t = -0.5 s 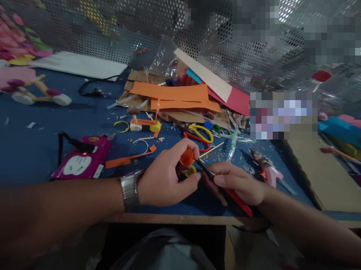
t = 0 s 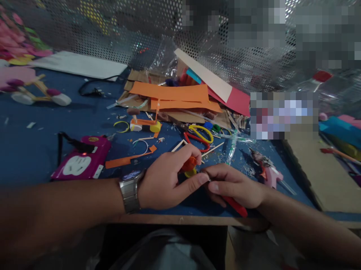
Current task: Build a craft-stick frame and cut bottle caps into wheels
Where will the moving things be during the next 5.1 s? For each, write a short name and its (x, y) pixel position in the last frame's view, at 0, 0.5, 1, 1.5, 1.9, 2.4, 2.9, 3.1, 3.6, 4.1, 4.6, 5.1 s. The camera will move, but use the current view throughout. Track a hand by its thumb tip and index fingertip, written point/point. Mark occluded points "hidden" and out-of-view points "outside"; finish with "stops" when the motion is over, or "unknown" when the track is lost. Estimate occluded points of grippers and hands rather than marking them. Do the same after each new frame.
orange bottle cap: (190, 163) (188, 162) (187, 162) (192, 168) (193, 169) (186, 162) (190, 168) (192, 169) (192, 171) (188, 164) (193, 172) (183, 152)
red and black utility knife: (225, 196) (223, 193) (222, 191) (220, 193) (218, 194) (218, 191) (219, 193) (219, 193) (218, 193) (217, 191) (217, 194) (221, 179)
left hand: (207, 175)/(198, 167) (209, 176)/(198, 167) (207, 175)/(197, 165) (209, 179)/(201, 173) (211, 183)/(203, 172) (210, 179)/(196, 163) (209, 182)/(199, 171) (210, 184)/(202, 174) (211, 186)/(203, 175) (207, 179)/(198, 167) (210, 187)/(204, 176) (197, 157)/(193, 150)
right hand: (206, 187)/(211, 194) (206, 188)/(211, 194) (211, 193)/(212, 195) (209, 188)/(211, 193) (209, 189)/(210, 194) (210, 186)/(212, 193) (207, 189)/(212, 195) (207, 191)/(211, 197) (207, 191)/(208, 196) (207, 186)/(210, 193) (205, 191)/(207, 197) (206, 192)/(212, 182)

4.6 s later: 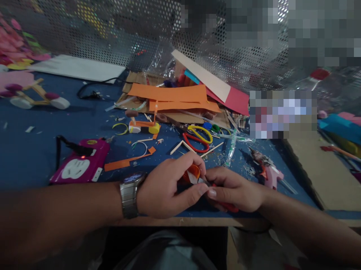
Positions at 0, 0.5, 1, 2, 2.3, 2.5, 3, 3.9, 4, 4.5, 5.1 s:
orange bottle cap: (192, 173) (182, 153) (196, 179) (195, 177) (199, 174) (200, 174) (198, 171) (199, 175) (198, 174) (188, 154) (188, 149)
red and black utility knife: (217, 196) (220, 180) (225, 178) (222, 176) (223, 177) (222, 176) (224, 175) (226, 186) (225, 181) (217, 180) (218, 190)
left hand: (209, 188)/(203, 177) (196, 158)/(192, 151) (217, 190)/(201, 192) (215, 179)/(203, 192) (220, 184)/(203, 190) (220, 183)/(207, 185) (213, 170)/(199, 187) (218, 172)/(195, 190) (216, 168)/(194, 187) (196, 145)/(186, 165) (195, 144)/(190, 160)
right hand: (204, 193)/(207, 199) (206, 193)/(212, 183) (204, 185)/(203, 176) (199, 192)/(208, 181) (200, 193)/(210, 185) (198, 195)/(208, 185) (198, 187)/(211, 186) (204, 189)/(205, 194) (203, 185)/(207, 188) (209, 179)/(206, 185) (204, 182)/(203, 190)

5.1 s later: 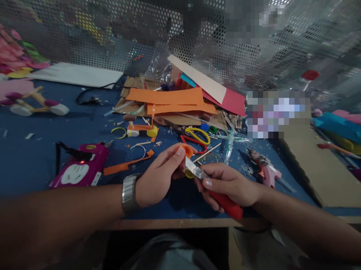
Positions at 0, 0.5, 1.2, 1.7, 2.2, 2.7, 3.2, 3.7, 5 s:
orange bottle cap: (186, 151) (184, 152) (184, 163) (179, 163) (184, 171) (189, 177) (185, 174) (185, 168) (183, 169)
red and black utility knife: (216, 191) (216, 188) (213, 192) (216, 194) (215, 197) (215, 202) (215, 193) stops
left hand: (192, 146)/(188, 162) (190, 153)/(190, 149) (195, 159)/(194, 170) (210, 189)/(189, 166) (210, 193)/(195, 177) (211, 199)/(198, 181) (216, 197)/(192, 172) (208, 177)/(192, 163) (216, 192)/(192, 174)
right hand: (201, 183)/(202, 191) (201, 181)/(202, 191) (200, 187)/(201, 195) (203, 191)/(204, 200) (201, 197)/(202, 205) (201, 203)/(202, 210) (203, 192)/(205, 202) (202, 185)/(203, 196) (202, 193)/(204, 202)

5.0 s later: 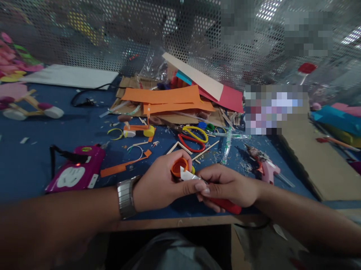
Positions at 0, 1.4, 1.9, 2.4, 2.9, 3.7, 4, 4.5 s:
orange bottle cap: (179, 168) (184, 168) (180, 168) (181, 170) (183, 172) (182, 168) (189, 178) (192, 173)
red and black utility knife: (212, 192) (212, 192) (211, 191) (212, 192) (211, 191) (217, 170) (214, 173) (217, 171)
left hand: (213, 190)/(189, 173) (208, 180)/(191, 173) (209, 181)/(188, 172) (211, 187)/(189, 176) (212, 195)/(191, 177) (198, 178)/(195, 165) (203, 192)/(195, 178) (207, 171)/(198, 183)
right hand: (199, 192)/(202, 201) (195, 187)/(200, 199) (196, 185)/(201, 198) (197, 191)/(202, 202) (199, 191)/(203, 200) (202, 182)/(199, 170) (197, 190)/(197, 182) (197, 189)/(201, 175)

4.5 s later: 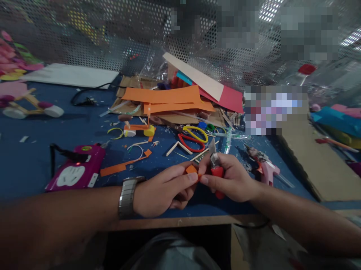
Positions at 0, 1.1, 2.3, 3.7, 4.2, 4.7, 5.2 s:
orange bottle cap: (192, 173) (193, 178) (191, 174) (193, 173) (191, 172) (184, 170) (185, 161)
left hand: (207, 170)/(198, 183) (201, 168)/(195, 189) (207, 167)/(193, 179) (203, 164)/(198, 176) (204, 165)/(197, 175) (195, 153)/(193, 164) (202, 161)/(193, 161)
right hand: (196, 188)/(201, 175) (199, 187)/(205, 184) (195, 185)/(201, 188) (195, 182)/(200, 184) (194, 182)/(200, 185) (194, 182)/(199, 185) (197, 176)/(199, 176)

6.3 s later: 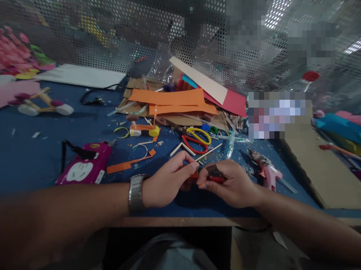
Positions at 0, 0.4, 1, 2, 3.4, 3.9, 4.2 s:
red and black utility knife: (215, 174) (213, 176) (217, 173) (218, 175) (221, 175) (221, 180) (219, 186)
left hand: (205, 162)/(194, 168) (202, 153)/(192, 169) (207, 163)/(201, 180) (210, 165)/(199, 182) (209, 171)/(199, 184) (213, 166)/(199, 185) (208, 161)/(198, 185)
right hand: (197, 189)/(201, 190) (196, 190)/(197, 191) (201, 183)/(204, 188) (201, 180)/(201, 186) (201, 181)/(205, 186) (205, 186)/(202, 189) (204, 187)/(200, 193)

